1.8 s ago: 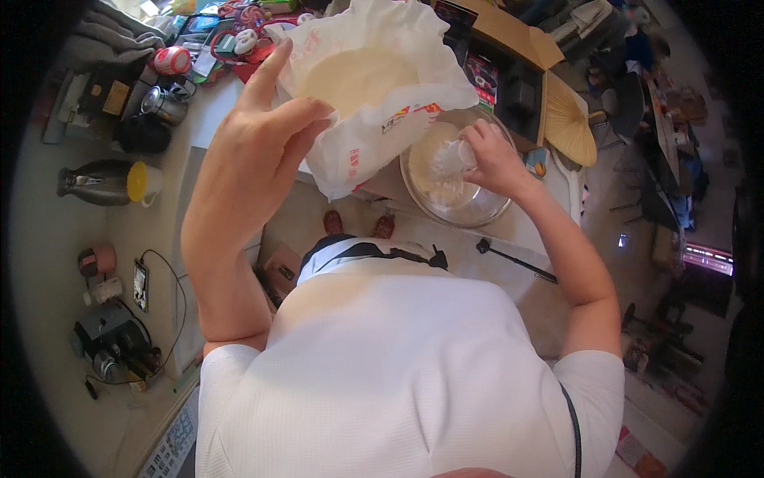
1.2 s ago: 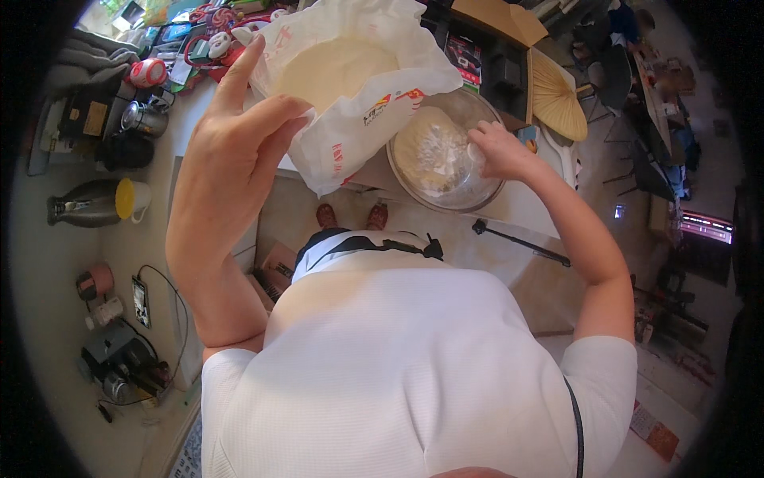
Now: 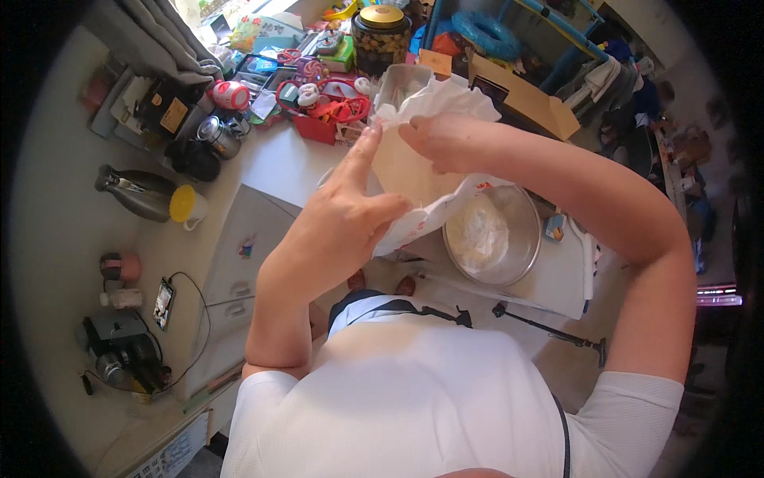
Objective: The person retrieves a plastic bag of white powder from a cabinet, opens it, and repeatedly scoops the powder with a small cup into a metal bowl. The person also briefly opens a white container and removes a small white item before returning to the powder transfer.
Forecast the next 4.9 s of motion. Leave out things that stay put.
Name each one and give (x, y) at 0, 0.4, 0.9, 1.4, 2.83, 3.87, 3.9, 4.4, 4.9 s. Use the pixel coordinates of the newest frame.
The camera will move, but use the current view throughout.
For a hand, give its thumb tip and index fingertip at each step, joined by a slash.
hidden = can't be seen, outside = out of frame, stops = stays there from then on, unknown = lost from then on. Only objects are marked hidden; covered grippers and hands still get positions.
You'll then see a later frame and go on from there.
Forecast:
white plastic bag of powder: (424, 177) (423, 174) (424, 154) (434, 155) (420, 175) (432, 163) (432, 169) (439, 166) (432, 174)
small clear plastic cup: hidden hidden hidden hidden (390, 164) (547, 152) (547, 166) (485, 225) (482, 232)
left hand: (386, 216)/(408, 206) (379, 228)/(405, 220) (380, 228)/(404, 220) (378, 222)/(404, 212) (374, 195)/(387, 183) (359, 190)/(371, 184) (360, 190)/(372, 184) (364, 188)/(375, 183) (371, 187)/(381, 179)
right hand: (429, 164)/(421, 143) (442, 157)/(434, 152) (436, 187)/(424, 178) (421, 210)/(404, 181) (411, 191)/(396, 156) (539, 190)/(529, 141) (542, 198)/(534, 150) (492, 243)/(499, 222) (494, 244)/(498, 219)

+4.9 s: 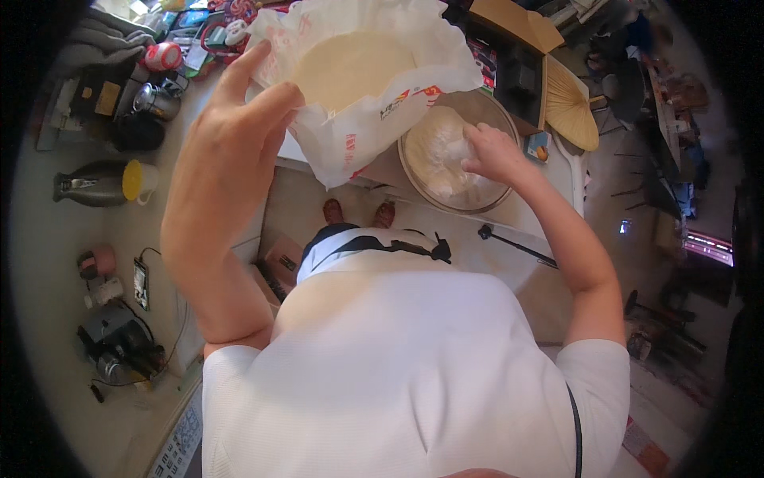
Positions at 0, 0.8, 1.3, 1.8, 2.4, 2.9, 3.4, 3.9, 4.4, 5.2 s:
white plastic bag of powder: (358, 81) (357, 80) (357, 83) (352, 73) (346, 76) (345, 75) (341, 76) (340, 76) (342, 76) (351, 73)
small clear plastic cup: (454, 151) (489, 140) (493, 157) (554, 129) (364, 50) hidden hidden hidden hidden (320, 102)
left hand: (279, 111)/(290, 99) (282, 108)/(292, 99) (281, 111)/(289, 102) (282, 130)/(297, 111) (296, 126)/(306, 109) (296, 131)/(307, 116) (293, 148)/(304, 138) (292, 151)/(303, 139) (290, 150)/(302, 137) (281, 151)/(300, 133)
right hand: (468, 164)/(472, 137) (502, 151)/(496, 122) (504, 167)/(499, 139) (580, 138)/(560, 130) (395, 54)/(383, 26) (404, 65)/(392, 61) (403, 70)/(386, 59) (397, 72)/(380, 64) (389, 84)/(359, 71) (341, 121)/(319, 88)

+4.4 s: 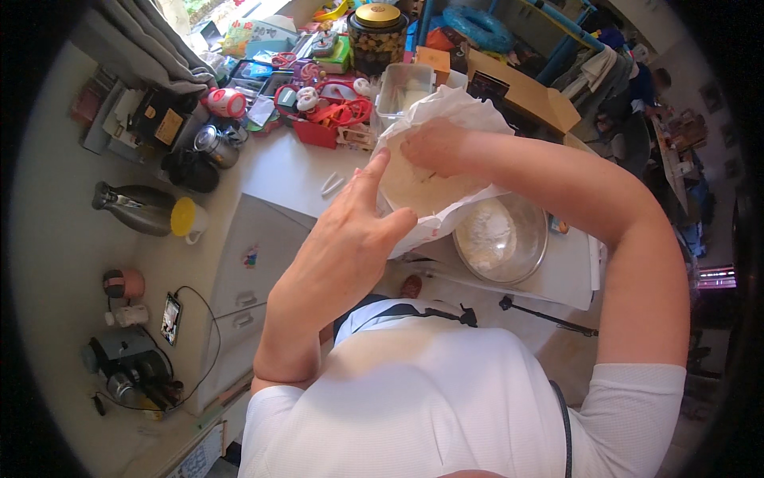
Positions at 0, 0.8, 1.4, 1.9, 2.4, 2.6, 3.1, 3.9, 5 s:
small clear plastic cup: hidden (386, 183) (391, 177) (399, 172) (407, 169) (403, 171) (391, 177) (407, 165) (451, 142)
left hand: (386, 228)/(402, 220) (381, 228)/(401, 217) (386, 221)/(401, 213) (389, 219)/(414, 203) (391, 217)/(407, 208) (394, 218)/(408, 209) (394, 214)/(415, 204) (396, 209)/(425, 194) (390, 207)/(418, 191)
right hand: (441, 170)/(416, 156) (405, 202)/(385, 169) (406, 204)/(405, 175) (415, 202)/(400, 171) (426, 183)/(419, 162) (413, 180)/(407, 169) (406, 202)/(393, 174) (426, 189)/(416, 154) (462, 182)/(447, 134)

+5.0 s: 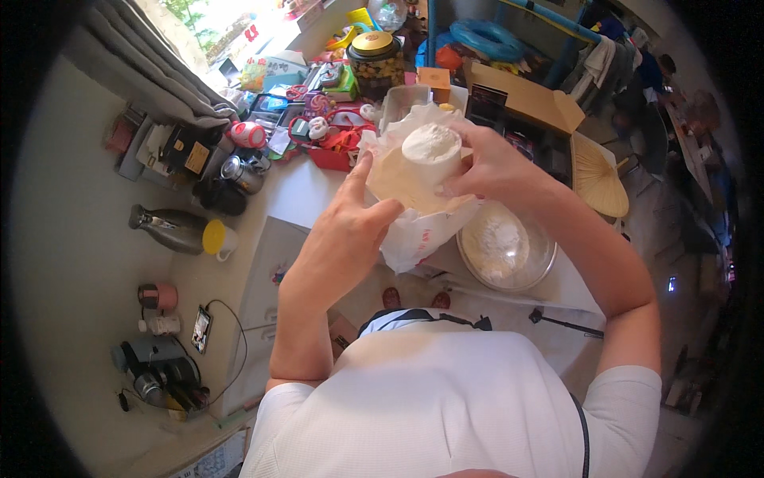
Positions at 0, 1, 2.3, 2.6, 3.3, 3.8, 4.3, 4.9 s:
small clear plastic cup: (432, 155) (517, 242) (509, 227) (523, 216) (533, 244) (533, 243) (532, 245) (537, 251)
right hand: (444, 191)/(430, 149) (521, 248)/(526, 228) (519, 237)/(520, 214) (532, 226)/(529, 200) (544, 251)/(539, 226) (537, 251)/(540, 230) (537, 254)/(541, 233) (544, 258)/(548, 237)

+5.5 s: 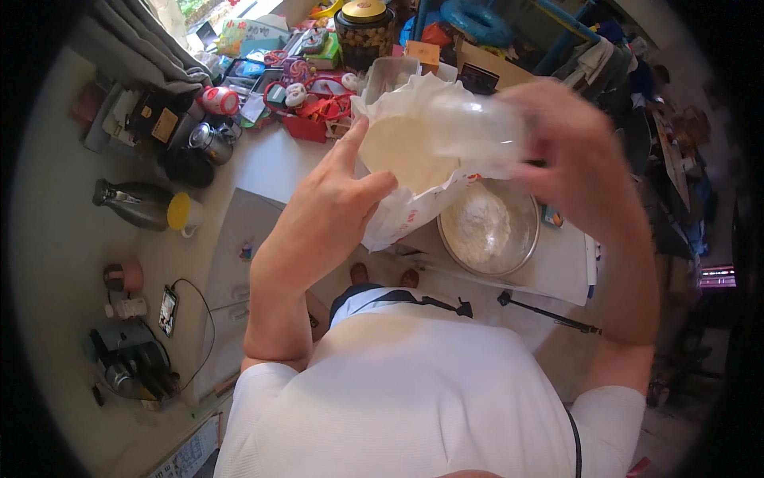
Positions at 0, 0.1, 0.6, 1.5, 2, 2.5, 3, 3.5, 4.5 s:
small clear plastic cup: (474, 129) (414, 142) hidden hidden hidden (371, 174) (376, 163) (383, 159) (409, 141)
left hand: (371, 194)/(386, 183) (371, 196)/(385, 185) (382, 204)/(388, 198) (366, 214)/(384, 203) (369, 214)/(385, 204) (373, 206)/(386, 197) (375, 203)/(384, 196) (377, 201)/(391, 192) (378, 196)/(395, 183)
right hand: (511, 158)/(507, 111) (456, 154)/(442, 123) (427, 155)/(420, 152) (397, 142)/(392, 139) (397, 172)/(366, 150) (388, 202)/(376, 171) (392, 197)/(375, 156) (404, 188)/(393, 153) (424, 177)/(408, 130)

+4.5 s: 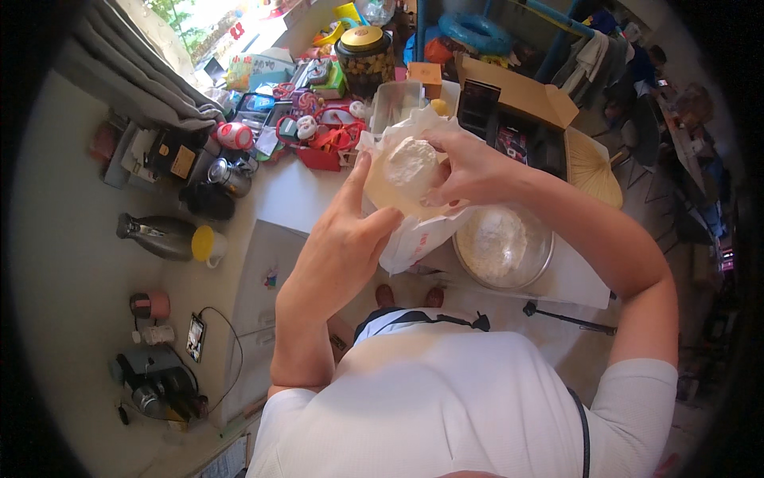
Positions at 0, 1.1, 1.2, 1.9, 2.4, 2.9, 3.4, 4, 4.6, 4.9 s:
white plastic bag of powder: (414, 191) (430, 183) (429, 184) (424, 192) (422, 195) (429, 190) (429, 191) (423, 189) (411, 190) (421, 186)
small clear plastic cup: (413, 167) (494, 228) (492, 229) (497, 229) (521, 216) (497, 227) (526, 234) (528, 234) (411, 164) hidden
left hand: (387, 224)/(401, 211) (378, 220)/(386, 213) (379, 220)/(387, 213) (379, 222)/(385, 213) (377, 221)/(386, 212) (383, 222)/(385, 216) (376, 218)/(384, 212) (376, 221)/(384, 215) (386, 226)/(396, 216) (394, 236)/(400, 228)
right hand: (430, 201)/(411, 157) (503, 242)/(512, 225) (502, 247)/(510, 228) (508, 238)/(510, 213) (528, 223)/(530, 196) (505, 237)/(509, 212) (525, 244)/(528, 221) (533, 243)/(539, 221) (442, 179)/(434, 144) (434, 170)/(420, 161)

